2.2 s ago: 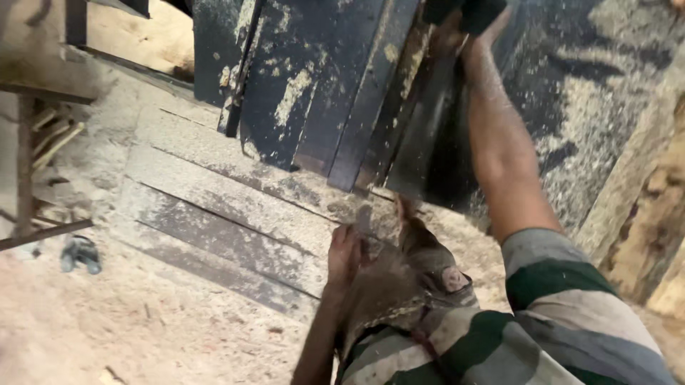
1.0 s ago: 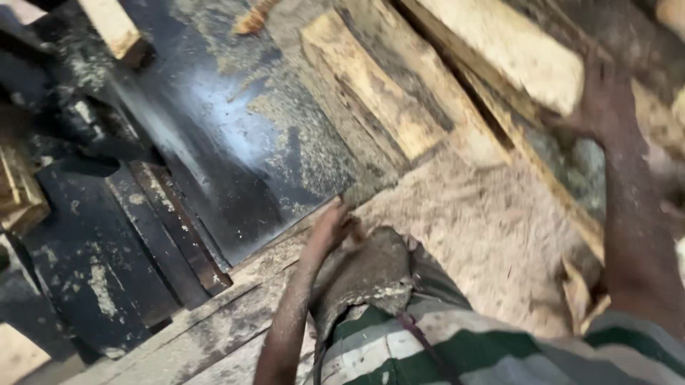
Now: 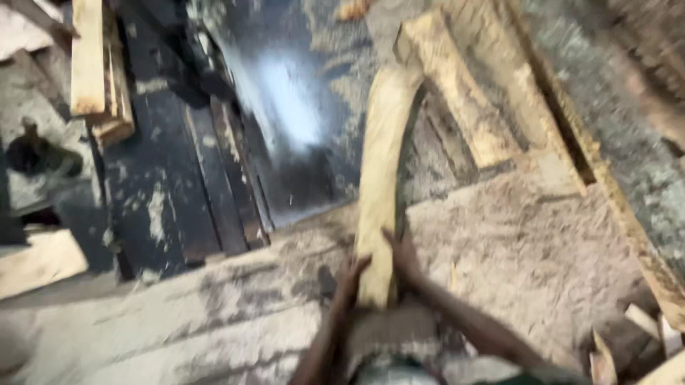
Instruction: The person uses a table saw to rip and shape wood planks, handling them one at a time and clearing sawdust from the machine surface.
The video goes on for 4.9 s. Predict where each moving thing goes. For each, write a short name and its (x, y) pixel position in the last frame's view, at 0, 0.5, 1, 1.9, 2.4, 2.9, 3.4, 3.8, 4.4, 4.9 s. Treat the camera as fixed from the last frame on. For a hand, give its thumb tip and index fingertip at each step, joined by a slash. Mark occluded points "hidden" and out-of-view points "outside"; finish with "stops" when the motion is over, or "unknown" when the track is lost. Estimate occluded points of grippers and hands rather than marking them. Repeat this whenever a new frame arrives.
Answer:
long curved pale wood plank: (385, 182) (327, 220) (306, 209) (291, 139) (291, 104) (269, 95) (272, 90) (284, 80) (274, 24) (330, 120)
left hand: (369, 251)/(369, 246) (343, 287)/(331, 273) (327, 274)/(317, 259) (319, 193)/(294, 181) (305, 131)/(281, 124) (295, 138)/(277, 135) (281, 108)/(267, 106) (277, 158)/(262, 148) (292, 285)/(292, 279) (323, 262)/(318, 253)
right hand: (382, 222)/(396, 206) (348, 255)/(355, 234) (334, 242)/(338, 225) (331, 169)/(338, 155) (314, 108)/(325, 99) (308, 124)/(321, 113) (296, 94)/(310, 85) (297, 51)/(305, 42) (312, 176)/(298, 155) (324, 138)/(338, 85)

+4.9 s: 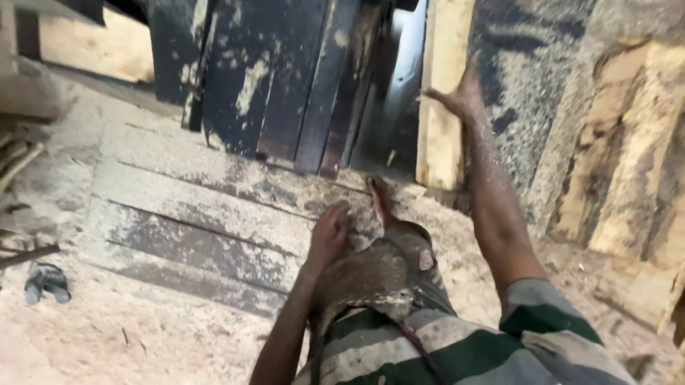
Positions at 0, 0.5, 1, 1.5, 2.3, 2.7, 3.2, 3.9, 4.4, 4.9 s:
long curved pale wood plank: (446, 80) (384, 148) (400, 84) (386, 95) (393, 0) outside outside outside (401, 104) (382, 86)
left hand: (349, 219)/(348, 208) (364, 241)/(366, 231) (370, 187)/(352, 165) (376, 123)/(358, 92) (360, 96)/(359, 85) (370, 18)/(373, 10) (336, 12)/(329, 4) (291, 163)/(297, 164) (364, 185)/(361, 171) (353, 183)/(350, 170)
right hand: (424, 94)/(483, 46) (350, 196)/(406, 161) (362, 130)/(422, 101) (362, 75)/(420, 34) (397, 106)/(416, 90) (414, 31)/(431, 19) outside (466, 5)/(482, 4) (359, 155)/(406, 127) (334, 149)/(380, 119)

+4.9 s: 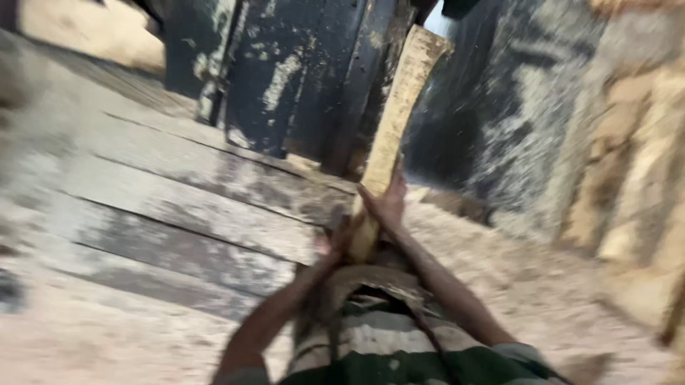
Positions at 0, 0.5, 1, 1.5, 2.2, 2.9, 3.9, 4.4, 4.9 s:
long curved pale wood plank: (393, 134) (402, 110) (394, 100) (396, 93) (405, 39) outside (370, 164) (382, 119) (379, 79)
left hand: (365, 223)/(361, 210) (408, 200)/(377, 152) (389, 169)/(372, 144) (368, 146)/(367, 136) (383, 19)/(382, 10) (318, 182)/(321, 177) (355, 249)/(354, 246) (380, 214)/(359, 178) (387, 138)/(371, 101)
right hand: (354, 190)/(398, 162) (375, 153)/(419, 122) (388, 138)/(409, 120) (404, 151)/(406, 139) (431, 28)/(425, 30) (473, 13)/(471, 11) (349, 198)/(384, 173) (365, 158)/(396, 141) (367, 82)/(397, 74)

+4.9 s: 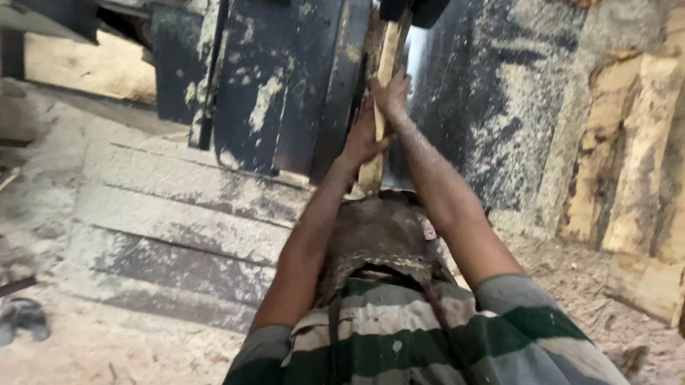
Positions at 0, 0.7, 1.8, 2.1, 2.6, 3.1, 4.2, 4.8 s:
long curved pale wood plank: (385, 75) (387, 89) (404, 20) hidden hidden hidden hidden hidden
thick short log slab with bark: (642, 158) (642, 158) (642, 158) (642, 158) (642, 158) (642, 158) outside outside
left hand: (394, 140)/(375, 102) (370, 151)/(366, 136) (291, 239)/(298, 239) (270, 270)/(280, 266) (334, 218)/(335, 220) (541, 127)/(538, 98) (534, 232)/(526, 217) (551, 237)/(531, 232)
right hand: (372, 79)/(405, 68) (393, 148)/(396, 137) (413, 69)/(436, 49) (457, 185)/(495, 175) (568, 253)/(557, 261) (611, 241)/(610, 233) (593, 254)/(591, 261) (587, 300)/(569, 276)

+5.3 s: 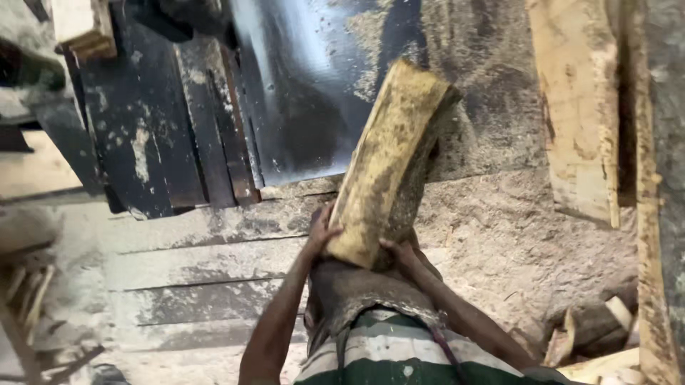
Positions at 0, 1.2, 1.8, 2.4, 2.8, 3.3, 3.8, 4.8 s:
thick short log slab with bark: (391, 163) (324, 172) (310, 132) (289, 88) (284, 74) (226, 71) (206, 32) outside
left hand: (345, 230)/(338, 200) (341, 225)/(319, 205) (331, 197)/(306, 174) (316, 144)/(294, 127) (319, 112)/(297, 103) (298, 150)/(275, 123) (289, 101)/(263, 79) (291, 117)/(291, 109)
right hand: (382, 242)/(382, 235) (383, 205)/(384, 203) (380, 181)/(383, 179) (374, 126)/(390, 125) (357, 92)/(387, 80) (319, 112)/(337, 79) (300, 62)/(313, 26) outside

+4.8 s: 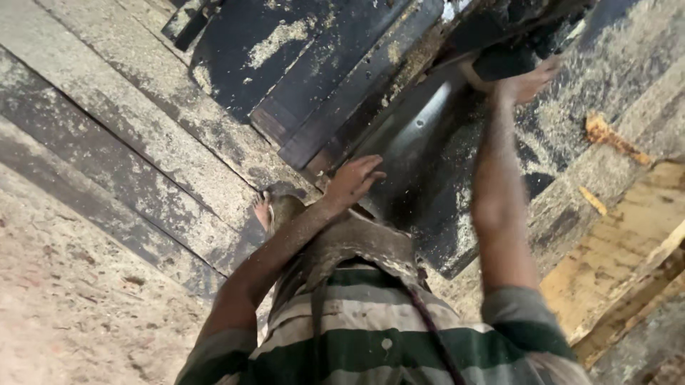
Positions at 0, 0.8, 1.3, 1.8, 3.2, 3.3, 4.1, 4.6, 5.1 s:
thick short log slab with bark: (476, 73) (580, 97) (466, 203) (358, 291) (430, 169) (428, 184) (438, 170) (458, 153) (470, 67)
left hand: (376, 169)/(381, 159) (326, 270)/(328, 260) (390, 252)/(380, 216) (309, 296)/(311, 268) (374, 167)/(380, 152) (371, 170)/(384, 162) (373, 142)/(395, 140) (396, 128)/(414, 110) (321, 90)/(307, 62)
right hand: (517, 42)/(567, 58) (495, 292)/(508, 308) (477, 220)/(488, 210) (364, 283)/(385, 276) (421, 177)/(456, 182) (400, 193)/(444, 202) (426, 184)/(464, 189) (462, 155)/(494, 164) (519, 54)/(548, 79)

